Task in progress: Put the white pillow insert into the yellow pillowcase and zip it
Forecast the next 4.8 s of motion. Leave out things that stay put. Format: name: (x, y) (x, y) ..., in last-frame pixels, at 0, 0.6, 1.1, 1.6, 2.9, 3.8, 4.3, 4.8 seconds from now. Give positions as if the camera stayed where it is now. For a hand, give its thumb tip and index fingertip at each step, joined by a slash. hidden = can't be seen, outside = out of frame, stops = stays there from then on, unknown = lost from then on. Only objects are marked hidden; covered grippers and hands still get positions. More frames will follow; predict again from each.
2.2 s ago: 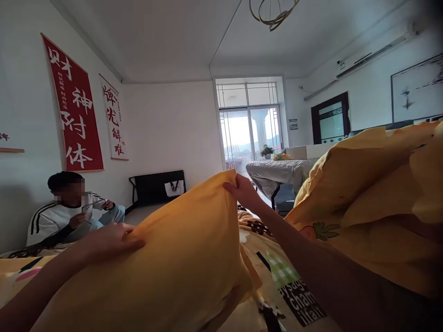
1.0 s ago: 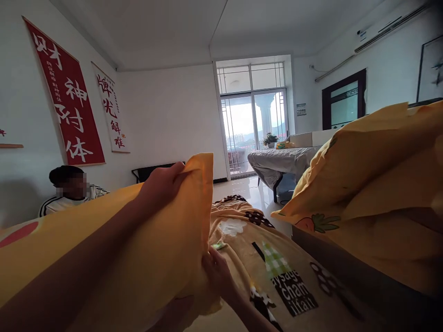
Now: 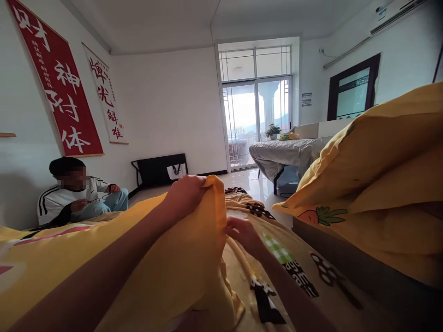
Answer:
yellow pillowcase: (132, 263) (126, 267) (111, 265) (113, 270) (110, 275) (119, 271) (118, 270) (103, 281)
white pillow insert: hidden hidden hidden hidden (95, 313) (136, 294) (141, 305) (181, 291)
left hand: (210, 184)/(204, 194) (213, 200)/(203, 202) (200, 182)/(194, 189) (187, 175)/(178, 184) (106, 230)/(108, 232) (94, 237)/(97, 244) unknown
right hand: (221, 230)/(221, 232) (202, 232)/(203, 231) (199, 237)/(198, 230) (189, 269)/(185, 263) (196, 289)/(193, 276) (223, 252)/(219, 252) (175, 310)/(177, 284) (196, 314)/(198, 314)

